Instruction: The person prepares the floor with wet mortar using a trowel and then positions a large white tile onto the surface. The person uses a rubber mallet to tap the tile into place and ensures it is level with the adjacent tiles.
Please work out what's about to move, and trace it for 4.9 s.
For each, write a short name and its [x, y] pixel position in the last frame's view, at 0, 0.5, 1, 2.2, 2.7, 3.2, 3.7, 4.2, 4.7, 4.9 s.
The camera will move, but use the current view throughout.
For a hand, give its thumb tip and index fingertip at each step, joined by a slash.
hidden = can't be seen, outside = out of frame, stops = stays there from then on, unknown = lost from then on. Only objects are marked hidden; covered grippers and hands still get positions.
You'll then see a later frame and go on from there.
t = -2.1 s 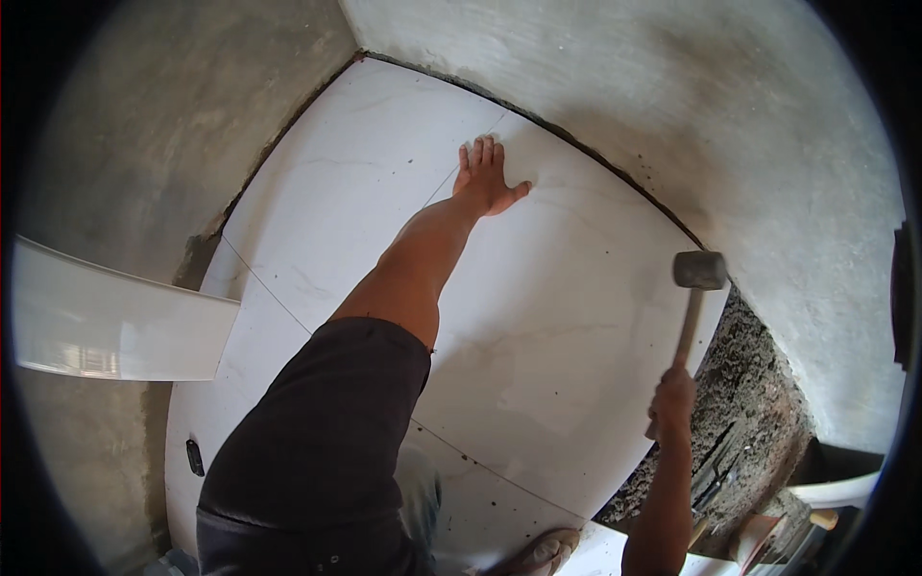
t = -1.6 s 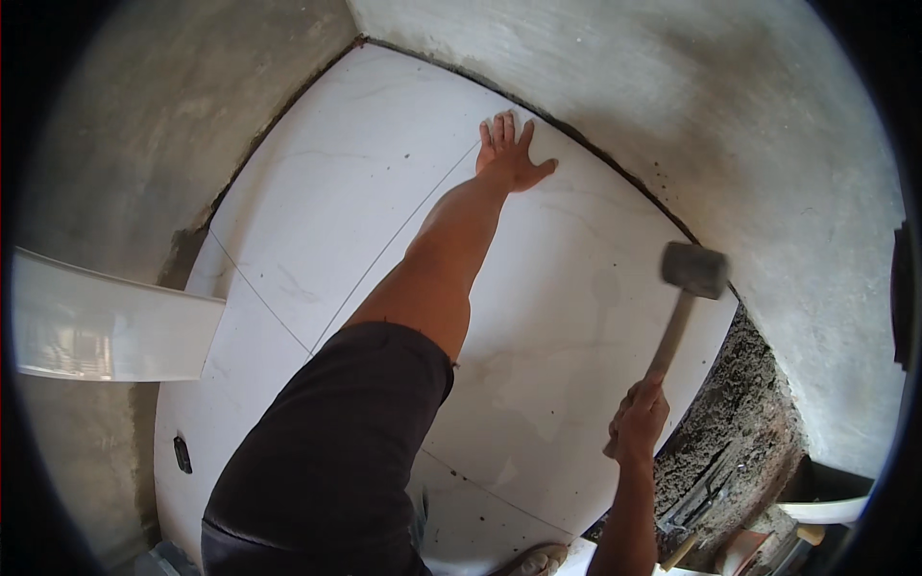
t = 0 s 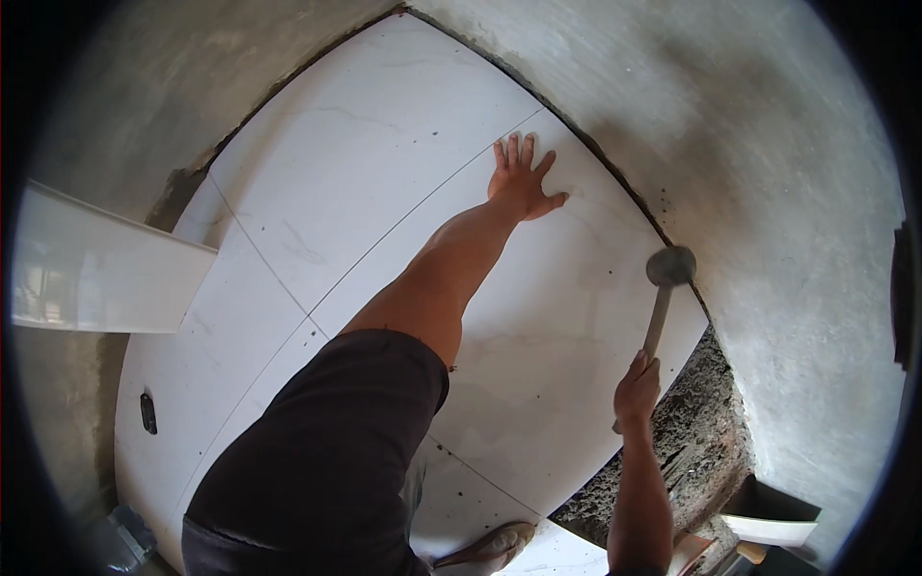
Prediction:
rubber mallet with wooden handle: [664, 289] [662, 289] [617, 345] [557, 442] [591, 427] [606, 429] [611, 414] [607, 405] [642, 379] [656, 370]
right hand: [640, 348]/[638, 360] [643, 341]/[627, 366] [596, 405]/[594, 414] [571, 480]/[577, 477] [585, 464]/[580, 466] [594, 466]/[584, 465] [595, 459]/[583, 463] [598, 454]/[585, 457] [635, 417]/[626, 424] [647, 409]/[638, 412]

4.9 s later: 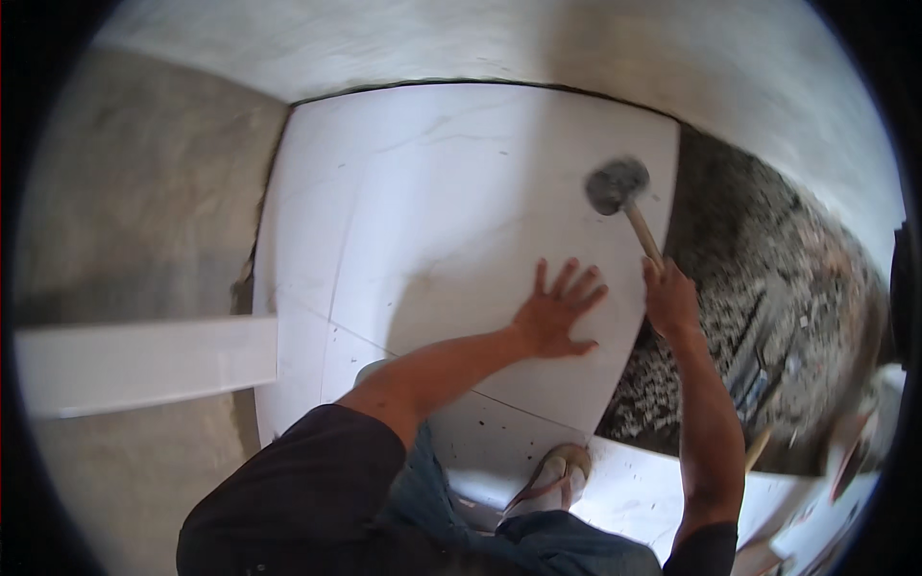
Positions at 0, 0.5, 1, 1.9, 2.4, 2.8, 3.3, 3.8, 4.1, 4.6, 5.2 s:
rubber mallet with wooden handle: [630, 209] [618, 199] [603, 218] [632, 218] [597, 240] [624, 210] [626, 223] [608, 228] [615, 218] [615, 221] [701, 296]
left hand: [590, 346]/[601, 289] [501, 194]/[469, 162] [420, 156]/[383, 150] [414, 157]/[381, 148] unknown
right hand: [642, 257]/[652, 269] [647, 252]/[656, 267] [632, 284]/[646, 303] [640, 287]/[654, 306] [623, 296]/[641, 316] [635, 288]/[649, 306] [648, 285]/[652, 299] [659, 278]/[666, 280] [672, 275]/[675, 283] [647, 290]/[650, 298] [679, 344]/[675, 370]

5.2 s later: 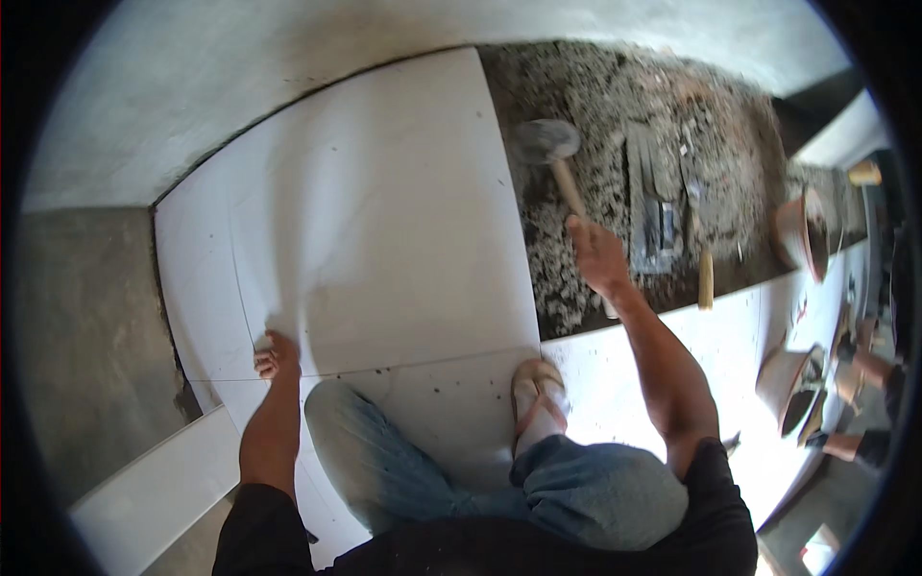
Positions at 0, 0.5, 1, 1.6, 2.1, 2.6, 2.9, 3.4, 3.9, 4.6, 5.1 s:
rubber mallet with wooden handle: [558, 163] [637, 384] [648, 368] [648, 368] [648, 368] [648, 368] [648, 368] [648, 368] [648, 368] [648, 368] [636, 390]
long rectangular metal trowel: [651, 204] [651, 204] [647, 202] [546, 267] [545, 262] [566, 210] [529, 217] [501, 115] [537, 156] [665, 167] [656, 197]
left hand: [280, 333]/[264, 347] [398, 283]/[359, 264] [475, 376]/[471, 340] [479, 379]/[475, 342] [483, 382]/[478, 345] [481, 381]/[476, 344] [483, 384]/[478, 347] [483, 388]/[478, 353] [489, 391]/[486, 359] [343, 266]/[312, 256] [271, 178]/[245, 178]
right hand: [570, 222]/[583, 250] [627, 419]/[638, 425] [648, 205]/[669, 194] [564, 261]/[553, 262] [557, 257]/[550, 259] [575, 209]/[569, 212] [545, 210]/[542, 213] [518, 104]/[523, 117] [545, 144]/[545, 159] [675, 163]/[681, 162] [662, 379]/[678, 359]

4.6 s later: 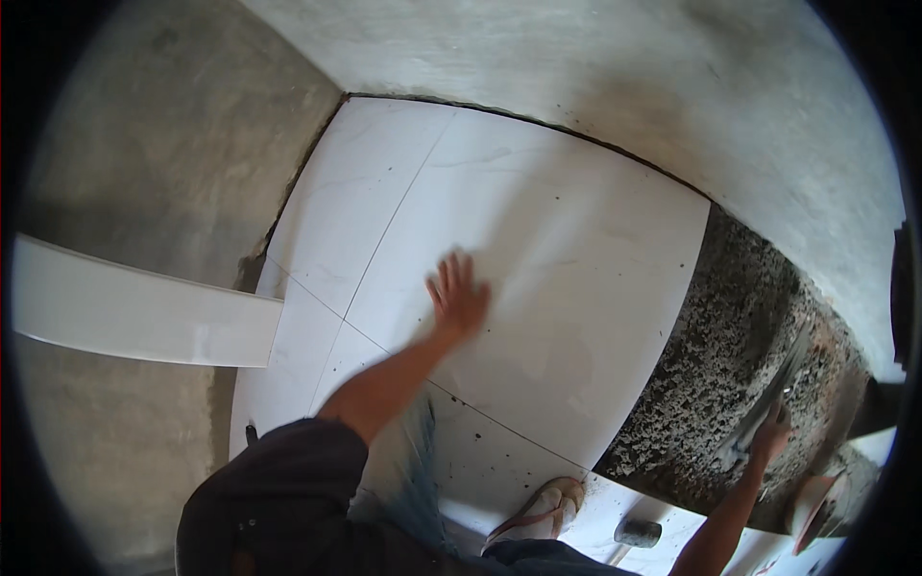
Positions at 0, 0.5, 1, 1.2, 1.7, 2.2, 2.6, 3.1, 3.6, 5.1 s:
rubber mallet with wooden handle: [631, 540] [622, 547] [669, 489] [692, 452] [594, 209] [593, 215] [595, 231] [618, 239] [607, 248] [596, 291]
long rectangular metal trowel: [769, 399] [753, 422] stops
left hand: [489, 290]/[469, 260] [477, 165]/[453, 145] unknown
right hand: [776, 398]/[780, 398] [640, 550]/[663, 544] [669, 522]/[676, 521] [700, 464]/[697, 470] [595, 270]/[588, 293] [589, 273]/[576, 296] [613, 293]/[589, 313] [607, 290]/[585, 312] [594, 293]/[581, 310] [637, 285]/[622, 308]

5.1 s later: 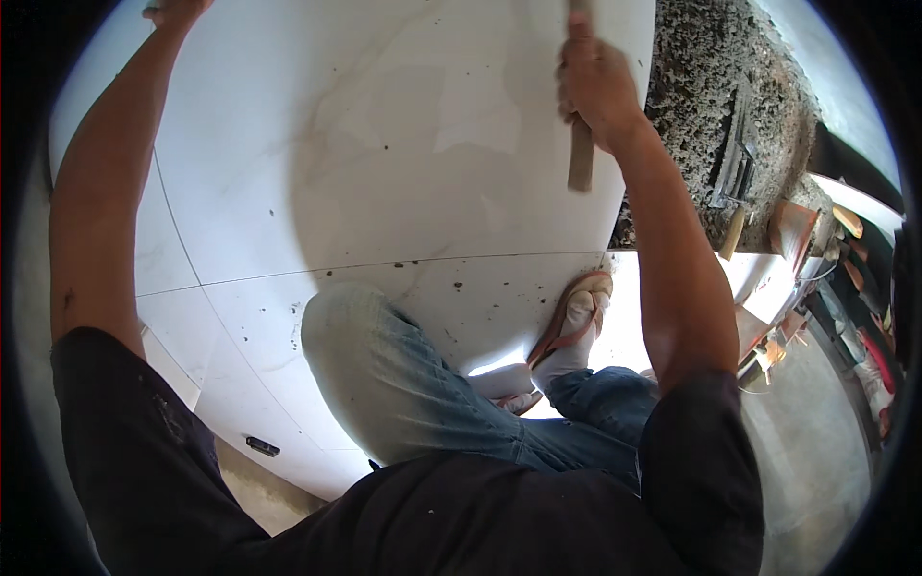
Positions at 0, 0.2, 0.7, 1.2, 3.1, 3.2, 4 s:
rubber mallet with wooden handle: [581, 22] [570, 18] outside outside outside outside hidden
right hand: [611, 5]/[584, 40] [591, 14]/[575, 54] [601, 18]/[587, 49] [575, 7]/[553, 32] outside/[422, 5] outside/[422, 2] outside

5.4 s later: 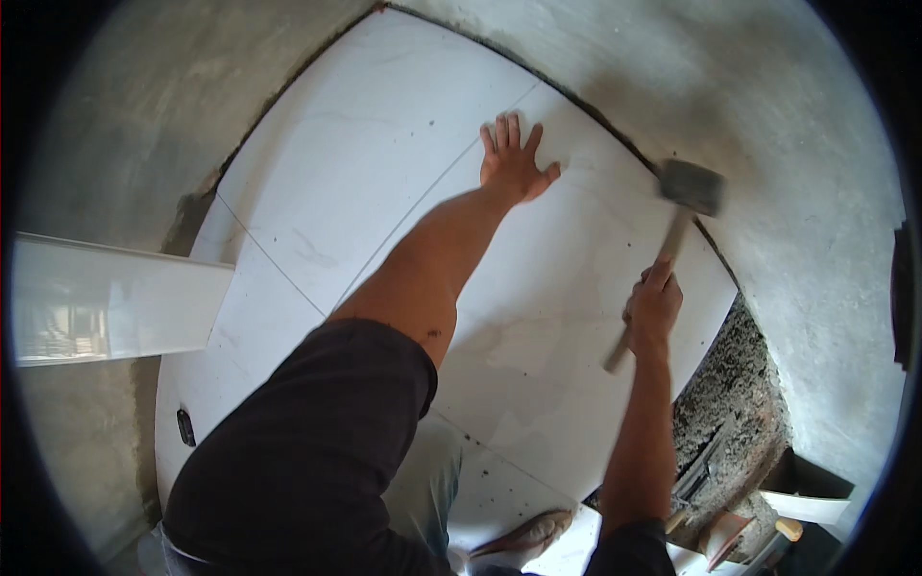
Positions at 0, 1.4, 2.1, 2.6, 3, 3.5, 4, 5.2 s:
rubber mallet with wooden handle: [683, 216] [693, 261] [682, 283] [644, 306] [644, 300] [640, 303] [726, 328] [673, 402]
right hand: [655, 261]/[632, 286] [654, 290]/[632, 314] [649, 313]/[626, 336] [625, 335]/[602, 355] [627, 324]/[600, 340] [621, 321]/[598, 339] [684, 348]/[667, 356] [658, 439]/[655, 443]

